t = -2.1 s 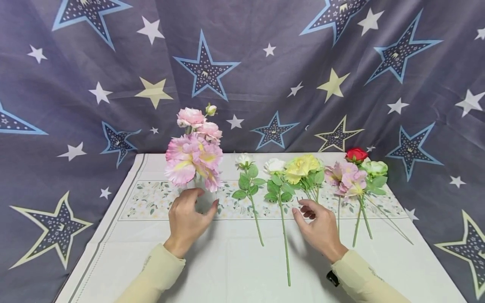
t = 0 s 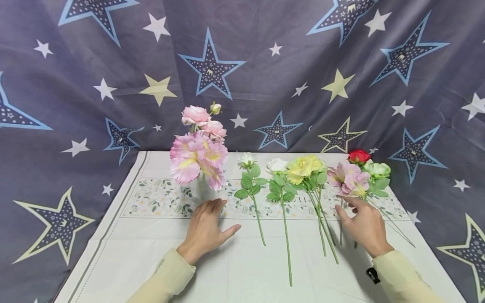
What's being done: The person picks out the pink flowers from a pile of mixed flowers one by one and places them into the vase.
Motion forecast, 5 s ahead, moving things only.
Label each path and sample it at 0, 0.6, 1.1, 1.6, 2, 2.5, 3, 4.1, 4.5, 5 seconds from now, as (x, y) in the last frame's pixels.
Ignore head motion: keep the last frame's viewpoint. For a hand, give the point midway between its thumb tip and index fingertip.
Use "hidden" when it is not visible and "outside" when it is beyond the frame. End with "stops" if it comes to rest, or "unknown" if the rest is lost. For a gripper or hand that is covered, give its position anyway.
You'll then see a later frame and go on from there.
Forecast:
pink iris flower: (356, 183) (356, 183) (356, 183) (356, 183) (356, 184) (356, 184) (354, 181) (355, 168) (346, 167) (331, 161)
right hand: (332, 201) (356, 199) (371, 205) (376, 211) (377, 213) (376, 215) (371, 212) (363, 200) (354, 196) (330, 193)

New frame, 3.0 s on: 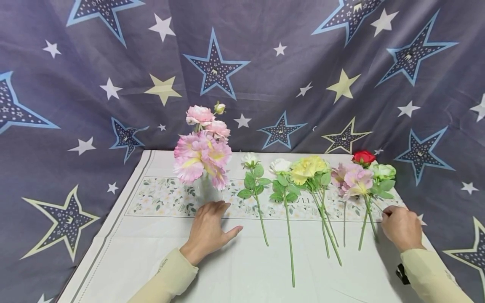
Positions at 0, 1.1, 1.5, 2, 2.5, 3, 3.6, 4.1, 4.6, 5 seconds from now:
pink iris flower: (358, 182) (360, 169) (350, 167) (335, 162) (320, 160) (308, 160) (294, 164) (284, 167) (273, 172) (268, 175)
left hand: (229, 215) (230, 214) (232, 214) (234, 211) (237, 208) (243, 205) (249, 204) (255, 202) (261, 200) (264, 199)
right hand: (376, 214) (368, 202) (358, 197) (334, 194) (317, 194) (302, 197) (284, 201) (274, 204) (264, 210) (261, 211)

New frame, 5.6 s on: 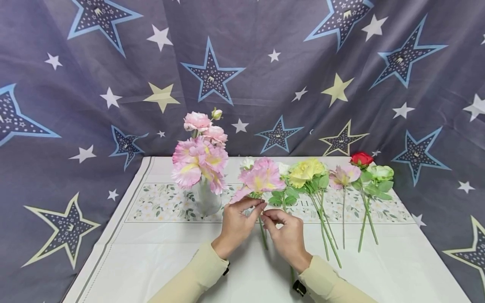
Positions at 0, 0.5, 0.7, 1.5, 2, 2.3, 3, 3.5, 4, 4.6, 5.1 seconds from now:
pink iris flower: (261, 179) (256, 182) (252, 183) (213, 173) (198, 162) (192, 160) (187, 156) (198, 151) (201, 154) (203, 155) (200, 157)
left hand: (259, 202) (253, 200) (246, 198) (209, 182) (197, 167) (192, 170) (188, 163) (191, 167) (194, 169) (201, 166) (197, 173)
right hand: (256, 215) (258, 214) (260, 213) (261, 214) (263, 213) stops

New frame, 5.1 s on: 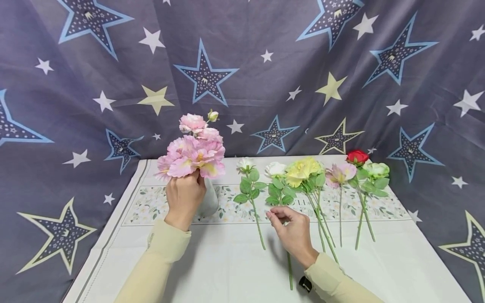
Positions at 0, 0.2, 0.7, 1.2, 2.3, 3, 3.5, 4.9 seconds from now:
left hand: (192, 174) (190, 176) (195, 176) (213, 184) (234, 207) (235, 213) (233, 214) (231, 219)
right hand: (262, 212) (263, 211) (263, 211) (266, 209) (276, 205) (287, 203) (301, 201) (332, 214)

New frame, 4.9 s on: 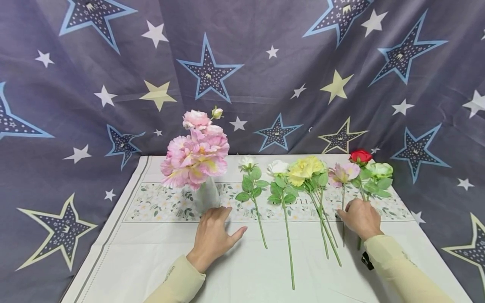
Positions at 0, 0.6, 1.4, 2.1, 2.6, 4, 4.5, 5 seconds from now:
pink iris flower: (344, 175) (343, 175) (344, 172) (348, 152) (340, 146) (306, 148) (294, 152) (281, 161)
left hand: (233, 217) (232, 218) (232, 218) (234, 218) (236, 219) (241, 215) (244, 211) (251, 207)
right hand: (335, 214) (335, 216) (343, 214) (337, 201) (325, 200) (293, 207) (283, 212) (273, 216)

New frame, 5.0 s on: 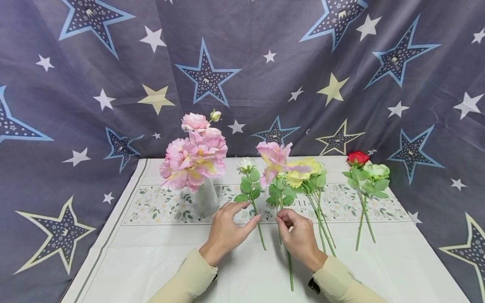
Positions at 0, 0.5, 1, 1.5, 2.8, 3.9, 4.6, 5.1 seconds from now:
pink iris flower: (278, 162) (268, 168) (260, 173) (257, 177) (256, 183) (224, 164) (195, 146) (190, 142)
left hand: (249, 209) (254, 205) (254, 205) (254, 202) (249, 199) (219, 182) (197, 174) (187, 161)
right hand: (271, 218) (264, 221) (258, 224) (256, 225) (261, 219) (275, 208) stops

